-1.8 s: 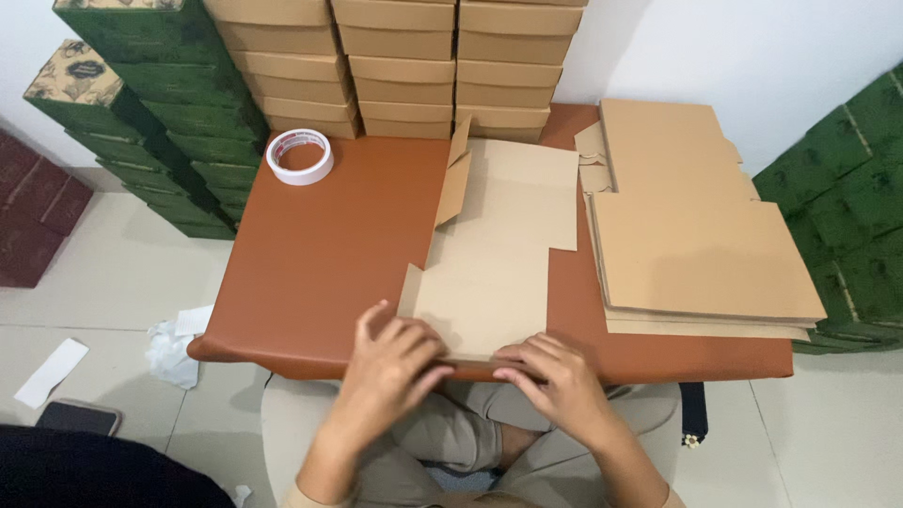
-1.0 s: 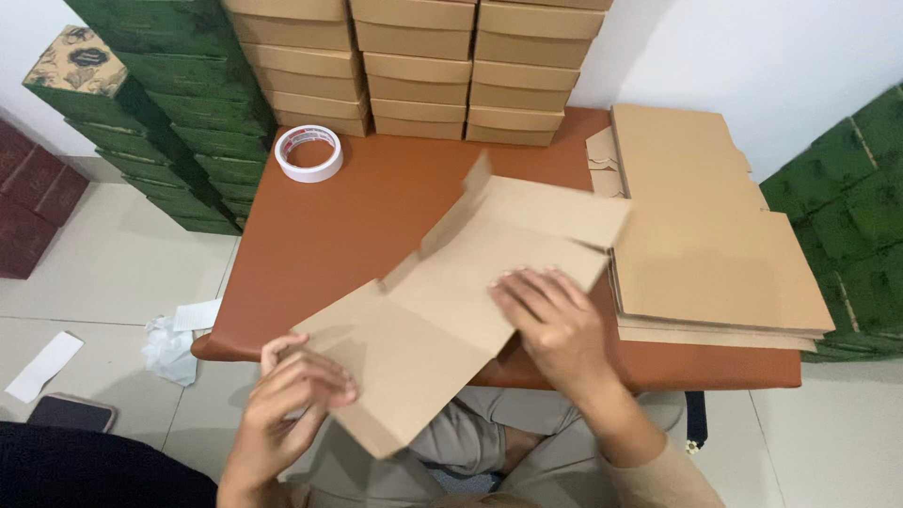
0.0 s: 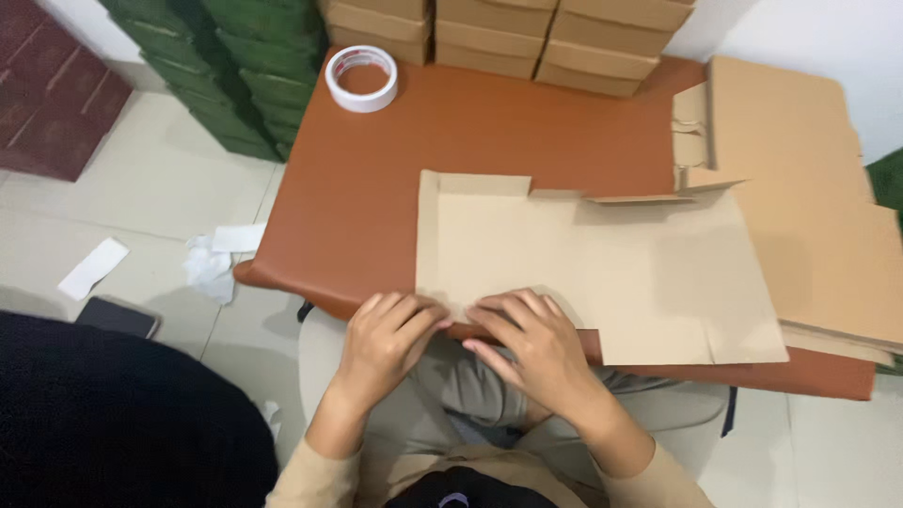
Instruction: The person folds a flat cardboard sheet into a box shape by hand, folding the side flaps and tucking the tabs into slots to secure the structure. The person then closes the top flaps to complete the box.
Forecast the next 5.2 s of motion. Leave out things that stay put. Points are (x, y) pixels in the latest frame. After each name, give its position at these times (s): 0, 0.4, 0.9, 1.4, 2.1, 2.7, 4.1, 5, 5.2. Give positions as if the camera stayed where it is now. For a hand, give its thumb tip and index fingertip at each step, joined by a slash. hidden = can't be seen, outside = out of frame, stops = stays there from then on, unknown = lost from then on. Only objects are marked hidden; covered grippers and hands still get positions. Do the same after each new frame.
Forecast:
brown cardboard box blank: (593, 268) (589, 265) (584, 261) (587, 262) (590, 264) (597, 271) (572, 263) (543, 242) (513, 243)
left hand: (443, 319)/(445, 317) (450, 325)/(447, 310) (463, 312)/(461, 306) (457, 293)/(454, 288) (441, 282)/(451, 285) (507, 297)/(505, 305) (517, 295)/(523, 267) (518, 284)/(519, 278) (479, 292)/(485, 270)
right hand: (468, 345)/(468, 318) (471, 329)/(468, 315) (524, 313)/(513, 305) (514, 296)/(512, 295) (470, 331)/(460, 311) (563, 358)/(572, 313) (550, 329)/(535, 315) (589, 364)/(589, 314) (573, 366)/(556, 319)

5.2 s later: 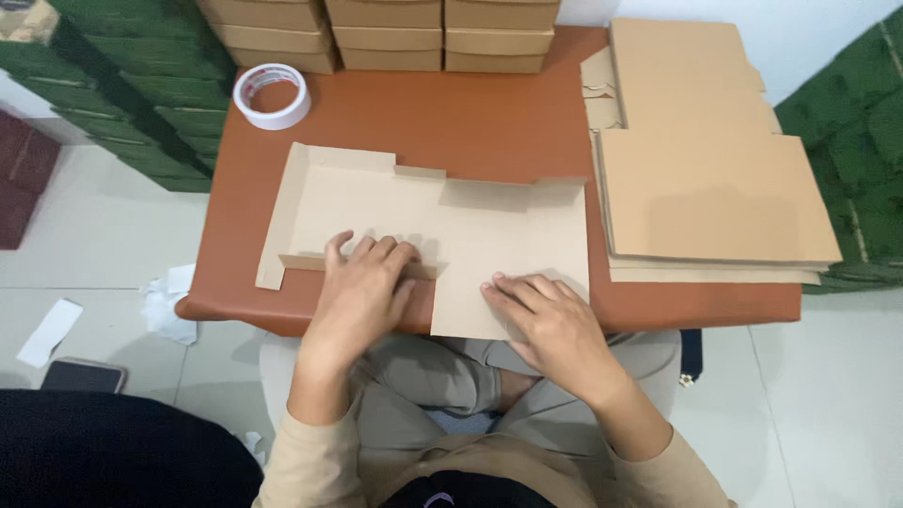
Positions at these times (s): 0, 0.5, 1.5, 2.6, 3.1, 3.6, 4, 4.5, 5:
brown cardboard box blank: (435, 233) (432, 222) (426, 205) (437, 221) (438, 215) (434, 219) (432, 218) (430, 219) (424, 222)
left hand: (411, 286)/(414, 263) (454, 271)/(442, 261) (444, 245)/(451, 250) (522, 330)/(529, 298) (542, 276)/(533, 239) (526, 271)/(546, 264) (532, 272)/(542, 269) (508, 275)/(552, 254) (437, 293)/(421, 252)
right hand: (514, 340)/(488, 298) (511, 273)/(512, 248) (455, 292)/(447, 285) (577, 326)/(561, 306) (572, 284)/(613, 242) (594, 309)/(565, 288) (553, 303)/(528, 282) (613, 315)/(590, 293) (563, 307)/(580, 290)

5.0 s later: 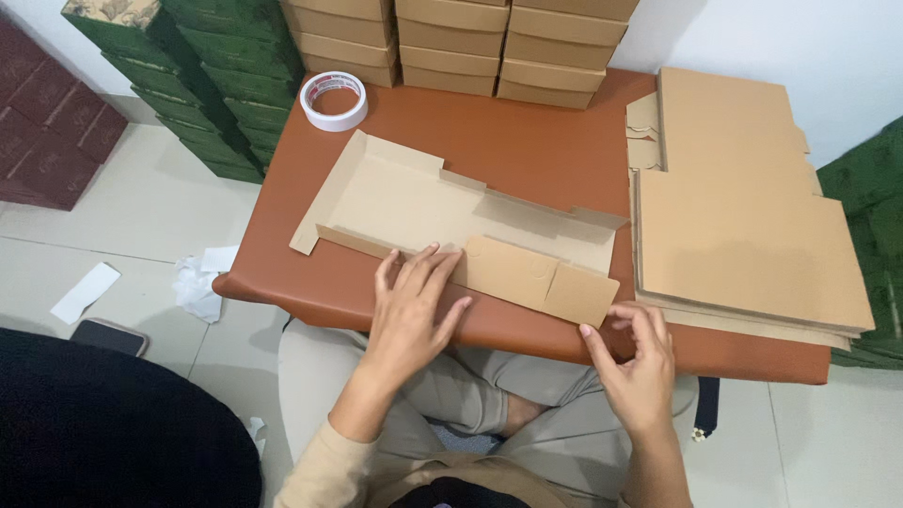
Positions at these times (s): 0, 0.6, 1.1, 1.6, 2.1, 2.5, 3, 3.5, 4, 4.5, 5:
brown cardboard box blank: (463, 229) (452, 232) (450, 227) (451, 206) (456, 210) (448, 228) (440, 232) stops
left hand: (467, 296)/(458, 255) (405, 295)/(431, 286) (454, 263)/(451, 255) (486, 247)/(483, 237) (500, 279)/(495, 279) (526, 300)/(536, 296) (522, 308)/(523, 315) (515, 306)/(526, 305) (519, 306)/(526, 304) (525, 303)/(517, 286) (519, 301)/(515, 303)
right hand: (587, 330)/(606, 316) (596, 318)/(597, 321) (589, 309)/(583, 306) (573, 271)/(560, 268) (568, 266)/(564, 257) (554, 281)/(532, 282) (555, 295)/(533, 292) (551, 294)/(530, 286) (548, 305)/(532, 288) (530, 312)/(536, 296) (533, 297)/(532, 305)

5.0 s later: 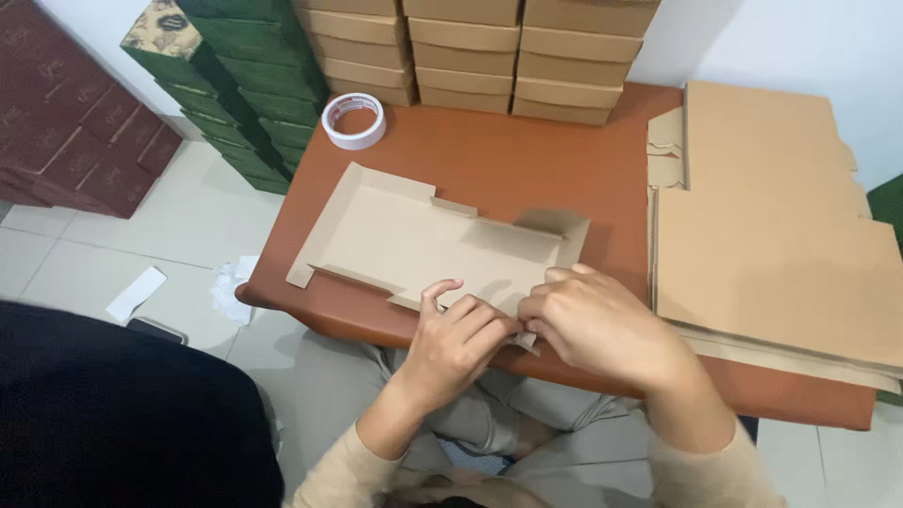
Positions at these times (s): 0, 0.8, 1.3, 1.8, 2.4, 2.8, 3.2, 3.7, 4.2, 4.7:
brown cardboard box blank: (440, 254) (441, 258) (523, 285) (502, 221) (501, 227) (512, 233) (522, 237) (514, 232) (527, 232) (550, 249)
left hand: (516, 328)/(511, 330) (507, 343)/(500, 356) (469, 358)/(469, 383) (461, 371)/(452, 320) (413, 328)/(428, 337) (398, 302)/(392, 306) (374, 280)/(374, 280) (432, 319)/(430, 316) (437, 304)/(440, 301) (449, 309)/(447, 313)
right hand: (532, 324)/(532, 332) (560, 281)/(550, 269) (606, 346)/(576, 342) (497, 304)/(499, 302) (537, 283)/(523, 282) (524, 291)/(524, 294) (542, 310)/(534, 316) (507, 332)/(511, 324) (465, 331)/(465, 336) (457, 333)/(456, 335)

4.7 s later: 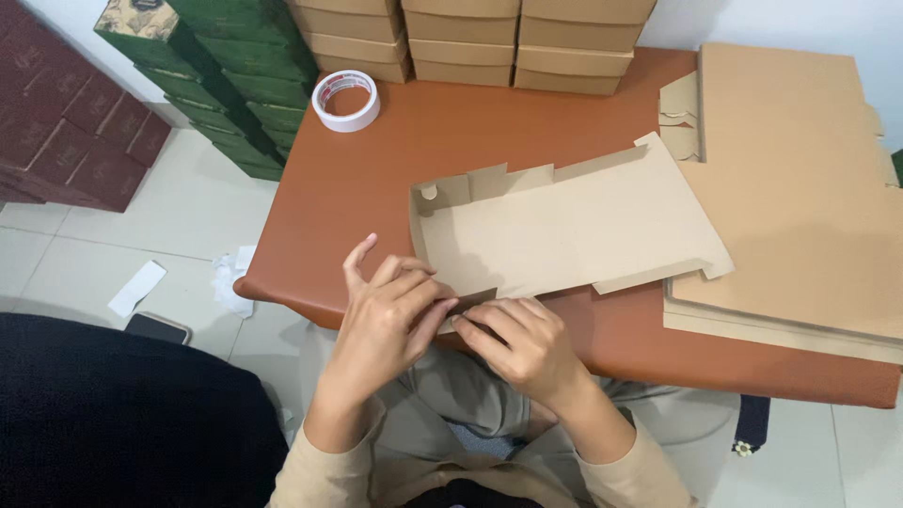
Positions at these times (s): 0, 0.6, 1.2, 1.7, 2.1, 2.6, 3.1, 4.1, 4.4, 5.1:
left hand: (452, 299)/(450, 304) (448, 300)/(448, 302) (453, 298)/(447, 303) (454, 298)/(453, 302) (447, 297)/(448, 301) (455, 311)/(448, 313) (442, 294)/(438, 310) (458, 282)/(457, 274) (479, 314)/(470, 308) (483, 294)/(487, 295)
right hand: (461, 325)/(460, 326) (463, 318)/(458, 326) (460, 315)/(457, 325) (459, 314)/(463, 326) (460, 313)/(466, 328) (465, 319)/(458, 310) (469, 322)/(449, 317) (506, 324)/(498, 284) (520, 304)/(515, 295) (571, 298)/(571, 294)

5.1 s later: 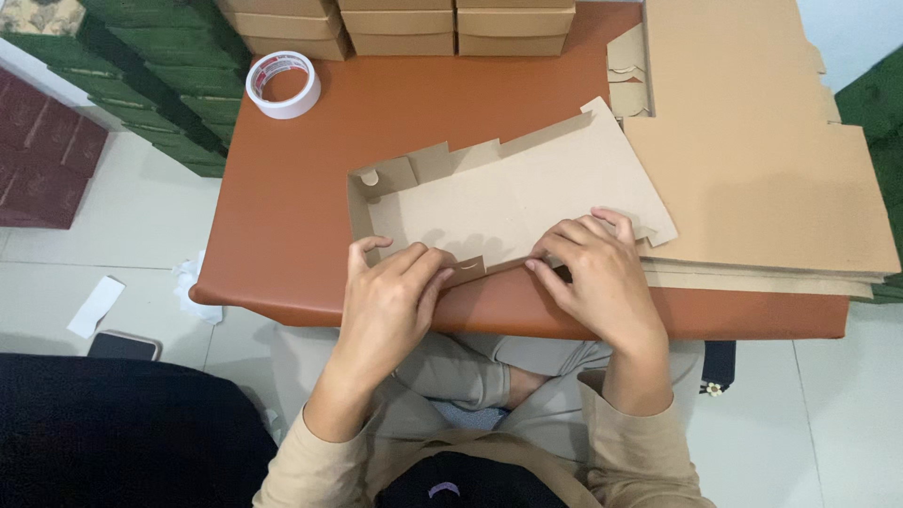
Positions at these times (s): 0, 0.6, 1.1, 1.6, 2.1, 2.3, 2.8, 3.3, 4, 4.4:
brown cardboard box blank: (505, 200) (484, 195) (481, 195) (448, 183) (457, 175) (458, 172) (446, 164) (441, 163) (439, 165) (436, 173)
left hand: (445, 270)/(449, 271) (443, 274)/(449, 276) (445, 305)/(453, 303) (434, 276)/(442, 275) (440, 269)/(435, 266) (435, 267)/(441, 242) (449, 257)/(454, 256) (440, 250)/(441, 256) (442, 252)/(445, 254) (447, 255)/(453, 262)
right hand: (535, 264)/(535, 260) (556, 273)/(574, 254) (572, 217)/(565, 180) (514, 243)/(496, 205) (465, 280)/(464, 238) (476, 270)/(458, 258) (473, 259)/(463, 252) (473, 260)/(464, 269) (461, 260)/(464, 278) (465, 266)/(470, 280)

